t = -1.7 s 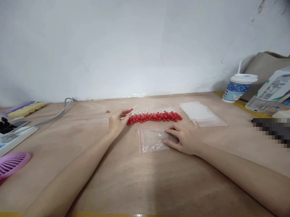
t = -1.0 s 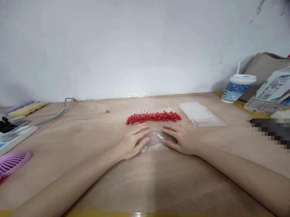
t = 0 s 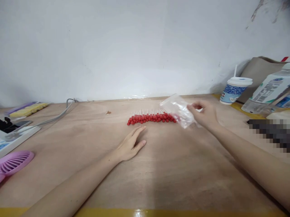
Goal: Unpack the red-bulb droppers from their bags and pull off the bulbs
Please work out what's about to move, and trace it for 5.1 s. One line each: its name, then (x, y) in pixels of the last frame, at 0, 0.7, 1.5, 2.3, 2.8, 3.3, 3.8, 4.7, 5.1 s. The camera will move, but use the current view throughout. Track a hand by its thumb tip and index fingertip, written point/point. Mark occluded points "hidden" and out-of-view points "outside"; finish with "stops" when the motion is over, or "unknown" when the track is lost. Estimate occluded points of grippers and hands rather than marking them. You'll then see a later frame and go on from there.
clear plastic zip bag: (179, 110) (200, 114) stops
red dropper bulb: hidden hidden (135, 117) (148, 132) hidden hidden hidden (149, 138) (144, 131)
left hand: (144, 141)/(147, 128) (142, 138)/(144, 132) (137, 117)/(137, 116) (145, 135)/(149, 130) (151, 136)/(154, 132) (153, 137)/(155, 133) (153, 138)/(155, 137) (149, 139)/(152, 140) (144, 136)/(146, 139)
right hand: (188, 107)/(191, 110) (172, 127)/(171, 125) (161, 137)/(159, 133) (158, 133)/(156, 131) (156, 136)/(154, 135) (156, 136)/(154, 137) (157, 137)/(156, 139) (159, 139)/(156, 139) (166, 137)/(161, 136)

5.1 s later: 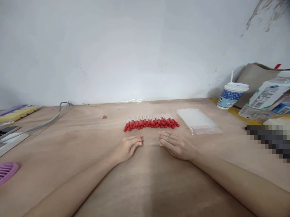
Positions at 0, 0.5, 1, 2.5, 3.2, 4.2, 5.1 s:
red dropper bulb: (141, 139) (130, 137) (120, 136) hidden hidden (133, 134) (133, 134)
red dropper bulb: hidden hidden hidden (150, 122) (145, 141) hidden hidden
clear glass dropper tube: (156, 144) (161, 132) (161, 134) (161, 138) stops
clear glass dropper tube: hidden hidden hidden hidden (155, 139) hidden (152, 150)
left hand: (142, 145)/(144, 147) (122, 133)/(125, 129) (124, 135)/(125, 134) (154, 121)/(149, 123) (140, 141)/(142, 142) (151, 150)/(156, 143) (148, 153)/(152, 151)
right hand: (164, 145)/(159, 144) (166, 136)/(160, 133) (161, 136)/(160, 137) (159, 143)/(159, 135) (159, 147)/(155, 136) (156, 148)/(153, 147) (156, 153)/(155, 152)

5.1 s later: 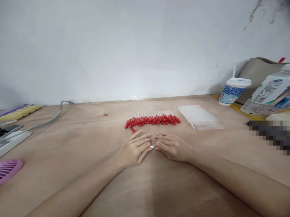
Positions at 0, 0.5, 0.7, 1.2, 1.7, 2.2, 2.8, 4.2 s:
red dropper bulb: hidden (148, 148) (147, 148) (148, 148) (148, 148) (123, 130) (127, 132) hidden
clear glass dropper tube: (154, 146) (153, 148) (153, 147) (154, 145) (154, 148) (161, 131) (161, 132) (159, 134)
left hand: (149, 149)/(153, 147) (147, 150)/(151, 148) (148, 150)/(151, 147) (150, 148)/(154, 143) (149, 151)/(151, 148) (131, 134)/(133, 131) (133, 132)/(129, 133) (133, 129)/(130, 126)
right hand: (157, 148)/(156, 148) (160, 150)/(157, 148) (160, 149)/(156, 147) (159, 148)/(153, 145) (160, 150)/(156, 147) (167, 135)/(163, 131) (166, 130)/(163, 131) (157, 142)/(157, 133)

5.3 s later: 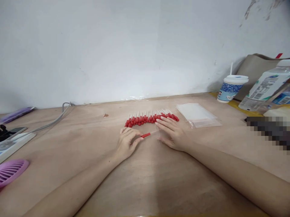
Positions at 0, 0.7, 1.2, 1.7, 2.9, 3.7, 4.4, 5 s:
red dropper bulb: (145, 135) (149, 140) (149, 141) (149, 142) (121, 130) (121, 131) hidden hidden
red dropper bulb: hidden hidden hidden hidden hidden hidden (137, 120) (145, 136)
clear glass dropper tube: (155, 132) (154, 140) (153, 141) (153, 142) (158, 132) (156, 132) stops
left hand: (142, 137)/(142, 136) (152, 141)/(154, 136) (150, 141)/(154, 138) (149, 144)/(153, 142) (129, 128)/(127, 128) (128, 127)/(127, 129) (144, 120)/(139, 119) (142, 137)/(142, 134)
right hand: (160, 137)/(155, 124) (158, 140)/(154, 137) (157, 141)/(154, 141) (159, 144)/(156, 143) (165, 131)/(162, 130) (152, 135)/(152, 131) (158, 133)/(159, 127) (163, 137)/(161, 122)

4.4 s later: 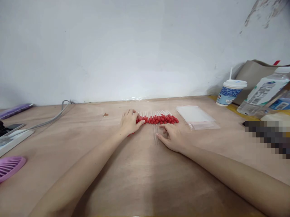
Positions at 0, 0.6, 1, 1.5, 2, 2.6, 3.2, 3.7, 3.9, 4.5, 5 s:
red dropper bulb: (137, 120) (144, 136) (148, 140) (150, 140) (150, 142) (150, 143) (148, 145) (147, 146) (136, 135) (122, 131) (122, 131)
clear glass dropper tube: hidden (155, 135) (157, 140) (156, 140) (155, 141) (155, 143) (154, 145) (155, 146) (160, 134) (158, 131) (157, 132)
left hand: (144, 120)/(139, 119) (142, 137)/(141, 135) (147, 144)/(147, 138) (152, 142)/(154, 138) (153, 143)/(156, 138) (152, 144)/(153, 144) (149, 146)/(151, 146) (148, 148)/(149, 147) (137, 137)/(139, 136) (126, 127)/(125, 128) (125, 125)/(124, 128)
right hand: (158, 134)/(159, 128) (163, 138)/(161, 123) (162, 141)/(158, 140) (159, 143)/(155, 138) (158, 143)/(152, 139) (159, 145)/(157, 145) (160, 147)/(157, 146) (162, 147)/(158, 145) (167, 137)/(163, 136) (165, 131)/(162, 130) (154, 137)/(158, 133)

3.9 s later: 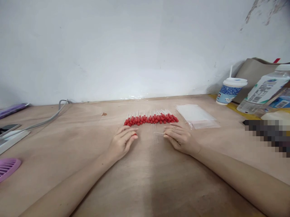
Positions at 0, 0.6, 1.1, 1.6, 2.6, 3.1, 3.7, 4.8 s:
red dropper bulb: (135, 134) (121, 131) stops
glass dropper with red bulb: hidden hidden hidden hidden (125, 115) (151, 135) (153, 140) (154, 143)
left hand: (136, 137)/(138, 136) (125, 127)/(124, 128) (124, 124)/(123, 128) (124, 124)/(123, 127) (121, 118)/(120, 119) (144, 138)/(144, 136) (153, 146)/(155, 136) (151, 145)/(155, 143)
right hand: (167, 137)/(163, 136) (164, 130)/(161, 129) (154, 137)/(158, 132) (149, 148)/(148, 131) (163, 129)/(161, 126) (162, 142)/(158, 129) (161, 142)/(157, 140) (158, 145)/(156, 146)

